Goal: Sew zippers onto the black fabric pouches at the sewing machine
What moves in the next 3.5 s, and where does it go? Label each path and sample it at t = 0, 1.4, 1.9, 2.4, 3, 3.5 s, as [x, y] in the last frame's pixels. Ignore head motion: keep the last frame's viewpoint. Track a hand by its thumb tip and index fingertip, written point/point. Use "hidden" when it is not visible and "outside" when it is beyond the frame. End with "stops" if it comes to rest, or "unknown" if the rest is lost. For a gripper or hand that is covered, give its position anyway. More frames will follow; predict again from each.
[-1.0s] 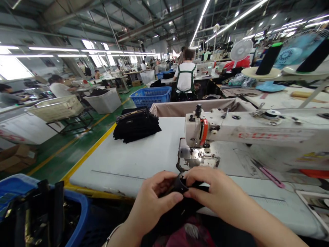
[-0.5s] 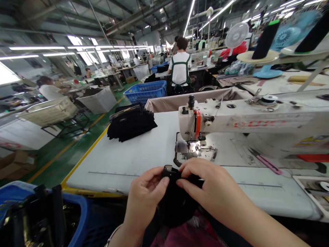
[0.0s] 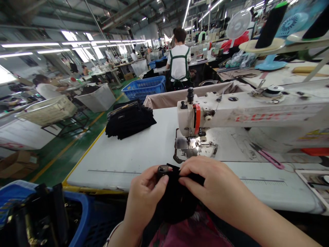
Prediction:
black zippered fabric pouch: [177, 193] [159, 171] [165, 166] [166, 169] [171, 151] [172, 152]
left hand: [166, 176]/[168, 170] [174, 150]/[177, 150] [177, 147]/[180, 148] [183, 150]/[184, 152] [183, 134]/[186, 134] [185, 134]/[188, 134]

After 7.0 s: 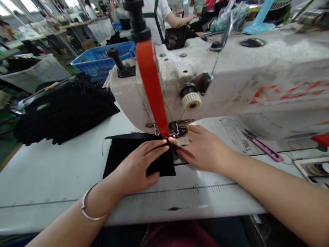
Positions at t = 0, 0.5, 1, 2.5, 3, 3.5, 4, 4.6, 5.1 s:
black zippered fabric pouch: [140, 155] [140, 154] [140, 154] hidden hidden [140, 155] [136, 154] [136, 146] [138, 144]
right hand: [179, 150]/[175, 146] [180, 151]/[172, 144] [189, 127]/[191, 127] unknown

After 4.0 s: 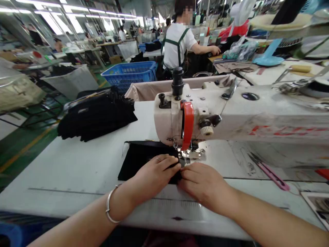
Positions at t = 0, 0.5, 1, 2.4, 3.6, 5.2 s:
black zippered fabric pouch: [148, 161] [149, 153] [151, 152] [149, 136] [155, 189] [157, 183]
left hand: [174, 176]/[182, 170] [172, 166]/[181, 162] [172, 171]/[178, 170] [169, 150]/[176, 153] [169, 169]/[178, 161] [175, 217]/[180, 209]
right hand: [181, 185]/[182, 188] [179, 180]/[176, 180] unknown

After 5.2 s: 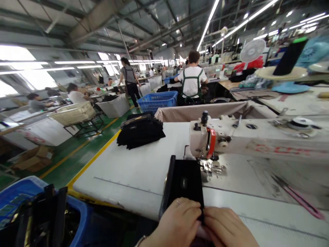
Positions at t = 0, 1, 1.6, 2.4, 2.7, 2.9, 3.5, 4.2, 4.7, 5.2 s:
black zippered fabric pouch: [182, 189] [184, 189] [184, 187] [184, 183] [184, 173] [184, 168] [183, 158] [183, 158] [180, 150] [179, 146]
left hand: [199, 221]/[203, 215] [195, 229]/[202, 226] [192, 235]/[202, 232] [200, 224]/[203, 219] [197, 208]/[200, 207] [198, 199]/[200, 198] [196, 180]/[199, 179] [197, 178]/[201, 180] [194, 167]/[199, 170] [192, 162]/[197, 165]

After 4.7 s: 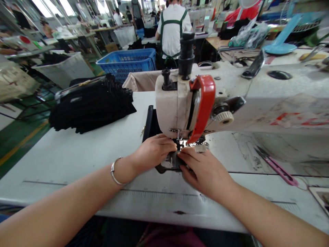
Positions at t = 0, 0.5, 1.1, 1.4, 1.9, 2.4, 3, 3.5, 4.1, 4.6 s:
black zippered fabric pouch: [154, 128] [153, 123] [151, 164] [152, 160] [152, 155] [150, 141] [152, 135] [150, 140] [150, 135] [151, 136]
left hand: [172, 148]/[178, 151] [170, 142]/[176, 144] [172, 161]/[180, 154] [176, 173]/[180, 160] [175, 176]/[182, 166] [175, 157]/[180, 152] [172, 154]/[176, 152] [175, 154]/[179, 154] [175, 147]/[178, 148] [175, 147]/[177, 147]
right hand: [184, 165]/[178, 156] [183, 164]/[178, 157] [187, 165]/[178, 159] [190, 164]/[181, 161] [190, 165]/[180, 159] [193, 162]/[180, 154] [190, 155]/[193, 160] [185, 158]/[180, 155] [188, 153]/[181, 148] [188, 153]/[181, 151]

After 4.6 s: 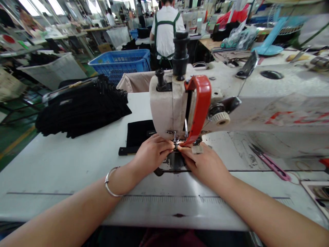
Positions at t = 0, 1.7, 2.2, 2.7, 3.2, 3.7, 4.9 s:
black zippered fabric pouch: [147, 138] outside hidden hidden hidden hidden hidden
black zippered fabric pouch: hidden [72, 99] [78, 97] [50, 85] [127, 177] outside hidden
left hand: [172, 149]/[175, 149] outside [81, 113]/[78, 105] [38, 89]/[41, 84] [139, 184]/[134, 161] [141, 215]/[147, 195] outside/[131, 226]

